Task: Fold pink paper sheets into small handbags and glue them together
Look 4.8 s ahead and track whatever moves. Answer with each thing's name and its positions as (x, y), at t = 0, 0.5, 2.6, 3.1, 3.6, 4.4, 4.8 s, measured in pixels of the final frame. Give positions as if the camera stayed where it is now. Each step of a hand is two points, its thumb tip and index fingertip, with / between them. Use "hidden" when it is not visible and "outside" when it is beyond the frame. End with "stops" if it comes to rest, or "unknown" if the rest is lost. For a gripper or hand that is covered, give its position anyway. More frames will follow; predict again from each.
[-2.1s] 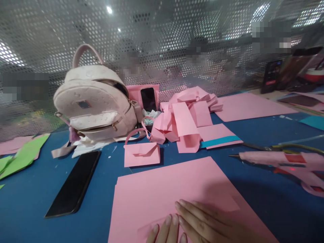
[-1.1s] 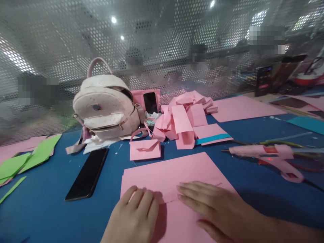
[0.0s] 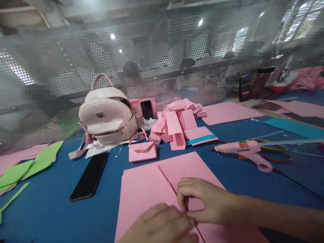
left hand: (185, 227)/(192, 221) (159, 211)/(156, 223) unknown
right hand: (188, 214)/(185, 212) (196, 200)/(196, 204) (190, 191)/(196, 199) (190, 191)/(195, 198) (190, 188)/(194, 194) (177, 194)/(184, 196) (177, 194)/(185, 196)

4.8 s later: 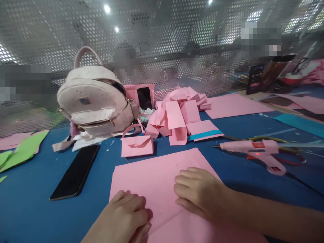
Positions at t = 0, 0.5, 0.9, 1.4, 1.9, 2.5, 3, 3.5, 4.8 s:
left hand: (142, 219)/(145, 229) (144, 214)/(145, 222) (156, 223)/(175, 214) (128, 236)/(145, 216) (145, 226)/(158, 218) (154, 214)/(151, 224) (150, 213)/(151, 221) (152, 214)/(155, 206) (159, 230)/(171, 216)
right hand: (176, 198)/(184, 200) (174, 199)/(182, 200) (174, 200)/(180, 199) (174, 199)/(180, 199) (175, 198)/(180, 200) (178, 198)/(185, 204) (179, 202)/(189, 206) stops

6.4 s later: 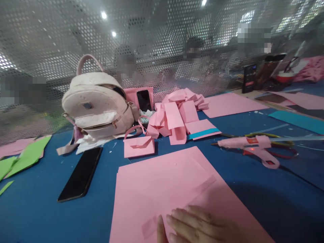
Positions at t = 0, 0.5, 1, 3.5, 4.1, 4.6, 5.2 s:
pink paper sheet with folded edge: (170, 196) (170, 196) (171, 196) (169, 202) (167, 204) (166, 204) (170, 198)

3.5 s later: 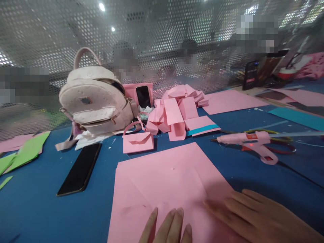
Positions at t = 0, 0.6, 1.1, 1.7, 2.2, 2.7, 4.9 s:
right hand: (227, 227)/(205, 211) (196, 201)/(198, 202) (194, 188)/(201, 197) (205, 177)/(210, 187) (201, 180)/(208, 187) (202, 189)/(205, 191) (201, 190)/(197, 193)

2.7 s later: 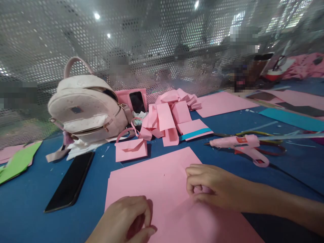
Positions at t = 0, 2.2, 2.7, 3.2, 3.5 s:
pink paper sheet with folded edge: (163, 200) (162, 201) (161, 201) (162, 200) (160, 208)
left hand: (152, 227)/(143, 231) (166, 233)/(178, 215) unknown
right hand: (194, 197)/(198, 199) (193, 197)/(190, 201) (206, 218)/(184, 205) (234, 209)/(208, 200) (209, 199)/(195, 199)

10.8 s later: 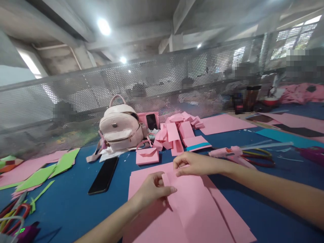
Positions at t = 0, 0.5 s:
pink paper sheet with folded edge: (195, 206) (179, 196)
left hand: (179, 189)/(171, 185) (166, 193)/(155, 190)
right hand: (176, 175)/(180, 175) (184, 169)/(192, 168)

